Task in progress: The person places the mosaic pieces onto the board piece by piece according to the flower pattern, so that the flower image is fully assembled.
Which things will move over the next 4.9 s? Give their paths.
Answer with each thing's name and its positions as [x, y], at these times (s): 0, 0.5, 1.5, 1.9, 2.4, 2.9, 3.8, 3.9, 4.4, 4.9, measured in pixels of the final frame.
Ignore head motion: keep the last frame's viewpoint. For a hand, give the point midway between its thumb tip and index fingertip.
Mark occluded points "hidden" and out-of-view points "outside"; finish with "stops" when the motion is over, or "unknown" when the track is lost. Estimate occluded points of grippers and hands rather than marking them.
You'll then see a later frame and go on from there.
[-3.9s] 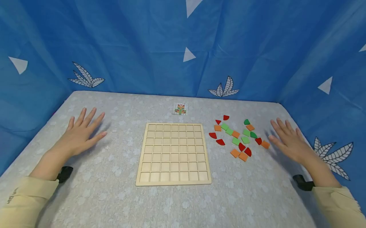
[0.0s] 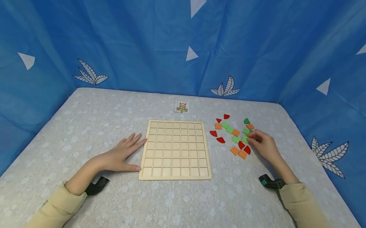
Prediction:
light green square tile: [245, 139] [245, 138] [223, 137] [197, 144] [181, 161] [177, 167] [176, 171] stops
right hand: [249, 138] [250, 137] [227, 136] [200, 144] [183, 160] [179, 166] [177, 170] [177, 170] [177, 170] [182, 161]

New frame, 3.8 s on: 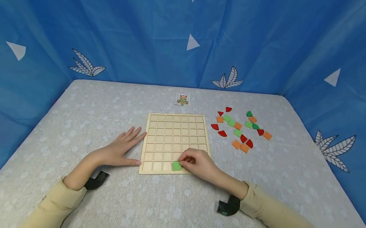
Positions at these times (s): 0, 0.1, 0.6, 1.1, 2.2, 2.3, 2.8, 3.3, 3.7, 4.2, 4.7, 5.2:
light green square tile: [238, 133] [238, 133] [238, 133] [238, 133] [238, 133] [238, 133] [238, 133] [236, 134] [231, 128] [213, 124] [189, 138] [180, 149]
right hand: [178, 166] [178, 166] [178, 165] [183, 157] [243, 130] [242, 131] [240, 135] [240, 133] [234, 127] [217, 123] [192, 138] [182, 148]

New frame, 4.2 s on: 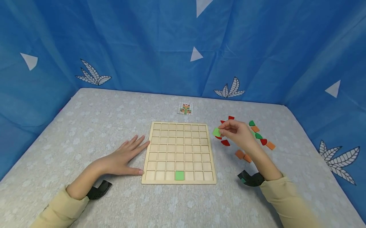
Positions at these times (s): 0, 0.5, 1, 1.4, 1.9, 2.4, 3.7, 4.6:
light green square tile: [217, 132] [192, 146] [183, 157] [181, 161] [180, 164] stops
right hand: [220, 131] [195, 146] [185, 156] [183, 160] [181, 163] [181, 164] [235, 124] [234, 131]

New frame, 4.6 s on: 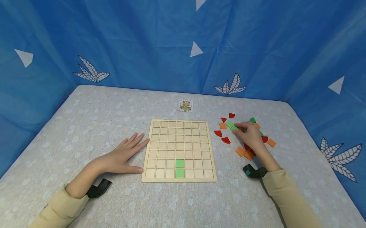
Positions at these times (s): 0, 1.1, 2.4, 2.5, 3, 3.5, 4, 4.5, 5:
light green square tile: [234, 128] [232, 130] [193, 139] [189, 142] [181, 150] [180, 154] stops
right hand: [235, 128] [235, 127] [194, 136] [190, 139] [181, 149] [180, 152] [180, 152] [180, 150] [204, 136]

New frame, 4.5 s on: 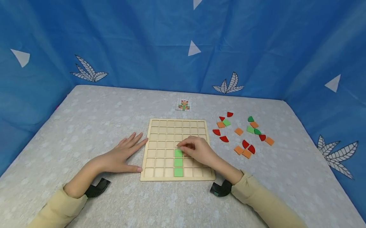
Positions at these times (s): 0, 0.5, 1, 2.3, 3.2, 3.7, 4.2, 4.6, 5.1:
red quarter-circle tile: [224, 139] [224, 139] [224, 139] [225, 139] [225, 141] [217, 140] [197, 144] [188, 149] [188, 153]
right hand: [178, 149] [202, 135] [227, 134] [227, 141] [223, 138] [217, 138] [198, 142] [190, 147] [188, 151]

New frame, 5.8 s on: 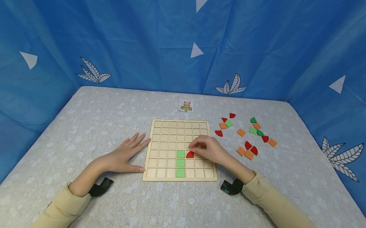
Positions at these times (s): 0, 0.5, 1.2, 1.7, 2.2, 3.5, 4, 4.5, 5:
orange square tile: [241, 151] [241, 151] [241, 151] [242, 149] [242, 148] [194, 156] [190, 161] stops
right hand: [190, 150] [218, 138] [239, 153] [241, 153] [241, 145] [195, 155] [191, 160] [190, 161] [202, 153]

